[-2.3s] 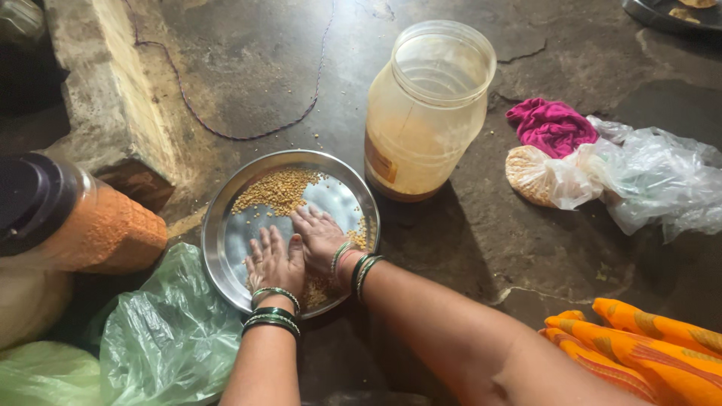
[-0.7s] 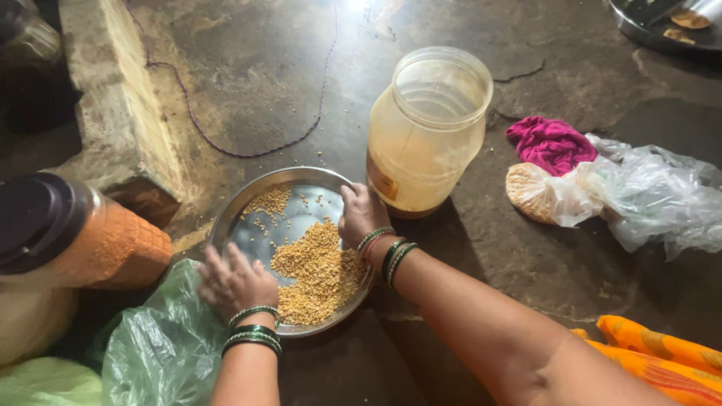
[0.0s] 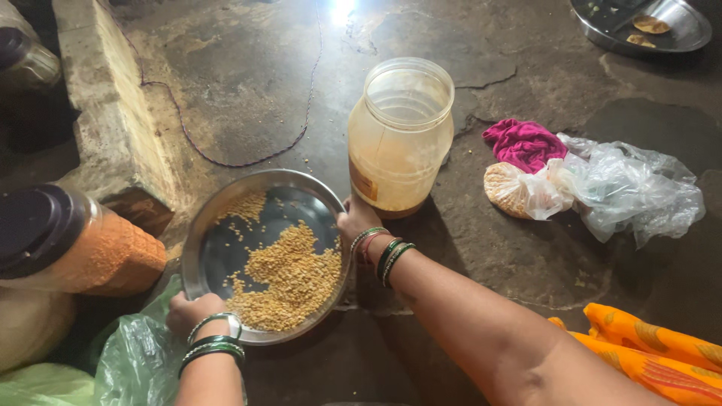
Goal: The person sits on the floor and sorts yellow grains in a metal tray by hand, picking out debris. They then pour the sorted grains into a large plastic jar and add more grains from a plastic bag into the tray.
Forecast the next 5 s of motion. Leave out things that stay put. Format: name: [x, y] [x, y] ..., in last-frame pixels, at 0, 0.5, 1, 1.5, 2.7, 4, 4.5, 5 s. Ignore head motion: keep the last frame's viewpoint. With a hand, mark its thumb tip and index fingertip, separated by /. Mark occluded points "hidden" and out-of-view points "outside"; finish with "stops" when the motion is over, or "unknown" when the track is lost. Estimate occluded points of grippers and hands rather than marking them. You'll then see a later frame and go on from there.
round steel tray: [267, 256] [256, 214] [233, 120] [276, 18] outside outside outside outside
left hand: [200, 298]/[192, 292] [172, 255]/[168, 246] [138, 164]/[159, 181] [194, 86]/[221, 109] [303, 37]/[321, 80] [307, 36]/[324, 59] [304, 38]/[315, 70] [307, 41]/[312, 59]
right hand: [342, 213]/[343, 208] [337, 178]/[337, 178] [335, 108]/[335, 113] [392, 27]/[382, 45] [472, 30]/[451, 49] [485, 24]/[465, 30] [484, 18]/[465, 30] [480, 27]/[461, 26]

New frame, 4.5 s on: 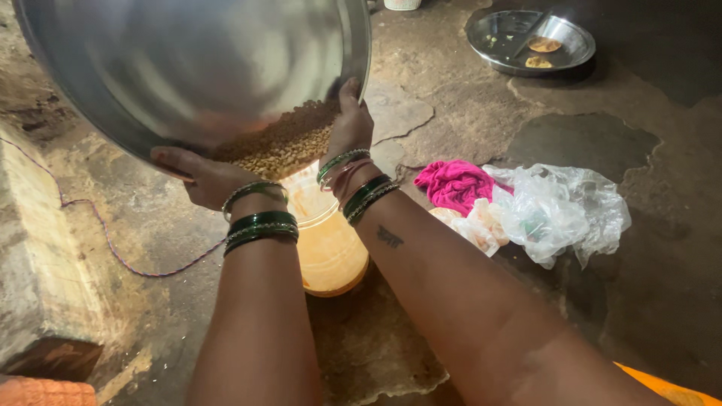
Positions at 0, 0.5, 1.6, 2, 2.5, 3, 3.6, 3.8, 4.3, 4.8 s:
round steel tray: [203, 62] [205, 63] [195, 66] [191, 70] [175, 70] [174, 69] [271, 55] [267, 55] [92, 123] [121, 257]
left hand: [157, 148]/[198, 164] [162, 151]/[192, 154] [175, 149]/[175, 149] [169, 154]/[193, 152] [178, 155]/[180, 154] [181, 150]/[199, 156] [224, 128]/[222, 121] [200, 130]/[218, 117] [55, 207]/[92, 189] [95, 322]/[136, 309]
right hand: [356, 79]/[348, 89] [356, 87]/[344, 85] [330, 86]/[321, 75] [329, 78]/[320, 67] [320, 86]/[305, 76] [307, 97]/[290, 107] [343, 96]/[315, 111] [340, 92]/[314, 107] [191, 136]/[179, 175] [174, 272]/[177, 289]

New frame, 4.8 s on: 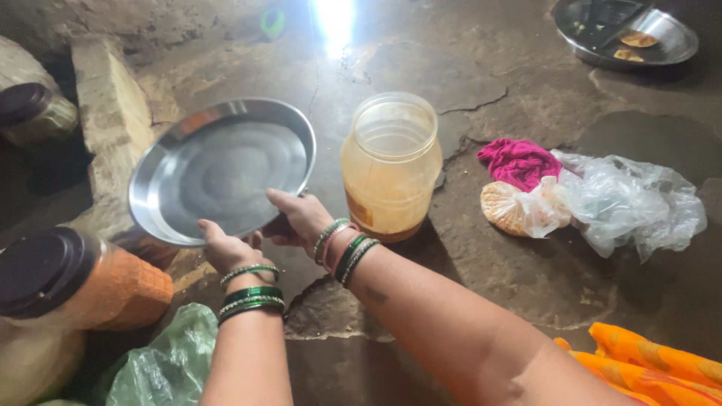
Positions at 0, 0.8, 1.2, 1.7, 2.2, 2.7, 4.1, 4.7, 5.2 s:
round steel tray: [222, 171] [254, 217] [260, 226] [265, 226] [264, 223] [266, 228] [266, 228] [266, 230] [278, 270]
small clear plastic bag for yellow grains: [520, 209] [520, 209] [520, 209] [520, 209] [520, 209] [520, 209] [436, 274] [317, 248] [303, 266]
left hand: [198, 220]/[224, 220] [233, 254]/[258, 278] [244, 263]/[264, 282] [266, 276]/[268, 286] [267, 253]/[222, 262] [335, 236]/[292, 225] [342, 246]/[325, 236] [308, 283]/[296, 261] [317, 303]/[313, 308]
right hand: [270, 190]/[266, 207] [293, 236]/[291, 253] [297, 244]/[300, 262] [309, 246]/[319, 258] [309, 248]/[320, 265] [396, 256]/[401, 255] [437, 249]/[432, 253] [319, 232]/[314, 227] [298, 247]/[294, 243]

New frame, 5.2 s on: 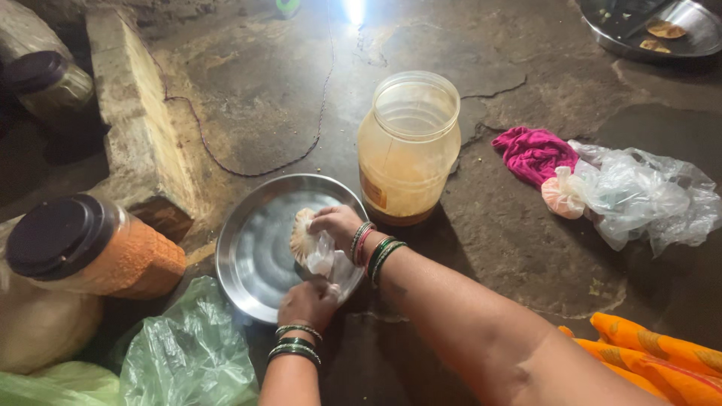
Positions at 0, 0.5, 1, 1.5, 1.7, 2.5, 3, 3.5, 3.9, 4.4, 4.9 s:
small clear plastic bag for yellow grains: [316, 246] [301, 258] [304, 260] [306, 259] [306, 260] [307, 259] [305, 253] [308, 261] [303, 256] [296, 242] [277, 232]
left hand: [328, 283]/[324, 288] [293, 246]/[293, 249] [292, 251]/[293, 245] [281, 250]/[293, 243] [288, 248]/[292, 243] [284, 250]/[290, 244] [288, 253]/[285, 247] [285, 250]/[295, 242] [285, 249]/[283, 246] [277, 226]/[273, 229] [237, 206]/[245, 225]
right hand: [311, 227]/[308, 224] [299, 239]/[293, 240] [308, 241]/[302, 235] [301, 251]/[299, 243] [303, 253]/[303, 246] [302, 248]/[299, 243] [309, 227]/[315, 223] [303, 249]/[302, 243] [302, 218]/[301, 225] [291, 192]/[293, 202] [298, 161]/[300, 178]

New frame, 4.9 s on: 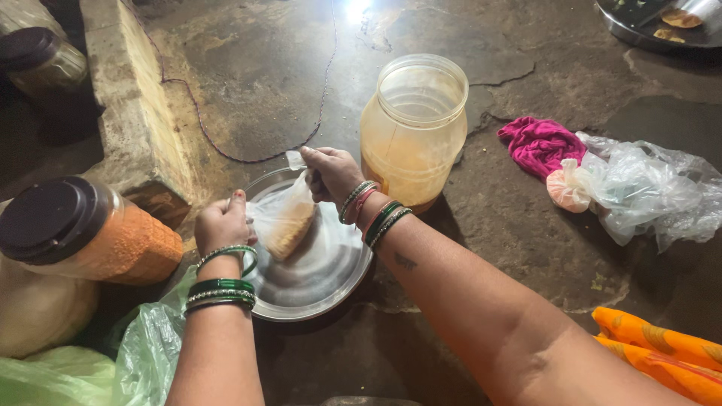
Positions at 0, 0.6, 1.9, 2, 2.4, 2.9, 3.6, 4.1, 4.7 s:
small clear plastic bag for yellow grains: [283, 220] [303, 227] [292, 230] [298, 230] [299, 234] [307, 230] [306, 248] [305, 252] [314, 256]
left hand: [242, 192]/[249, 211] [280, 222]/[266, 219] [255, 238]/[260, 237] [258, 246]/[260, 245] [236, 235]/[259, 229] [277, 246]/[284, 245] [270, 235]/[270, 228] [273, 237]/[265, 238] [289, 238]/[287, 243]
right hand: [305, 147]/[307, 164] [306, 157]/[320, 158] [310, 223]/[307, 219] [307, 197]/[309, 186] [314, 226]/[331, 186] [314, 203]/[324, 204] [332, 212]/[313, 207] [324, 232]/[314, 197] [326, 229]/[328, 213]

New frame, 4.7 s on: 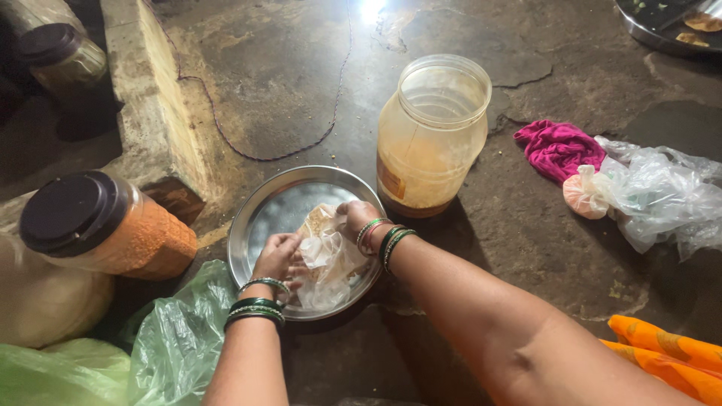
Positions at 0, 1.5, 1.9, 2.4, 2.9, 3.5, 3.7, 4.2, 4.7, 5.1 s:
small clear plastic bag for yellow grains: [325, 255] [300, 214] [305, 202] [299, 205] [308, 197] [308, 191] [307, 188] [298, 193] [289, 184] [292, 176]
left hand: [301, 237]/[298, 242] [287, 175]/[287, 161] [299, 246]/[275, 225] [290, 233]/[283, 229] [281, 231]/[275, 232] [281, 225]/[274, 228] [281, 225]/[273, 227] [284, 199]/[265, 180] [252, 171]/[253, 177] [257, 161]/[218, 148]
right hand: [338, 229]/[339, 213] [302, 201]/[299, 191] [315, 189]/[311, 188] [327, 171]/[318, 171] [321, 187]/[323, 181] [322, 171]/[320, 170] [318, 171]/[319, 169] [316, 185]/[296, 171] [326, 134]/[326, 115] [313, 125]/[309, 106]

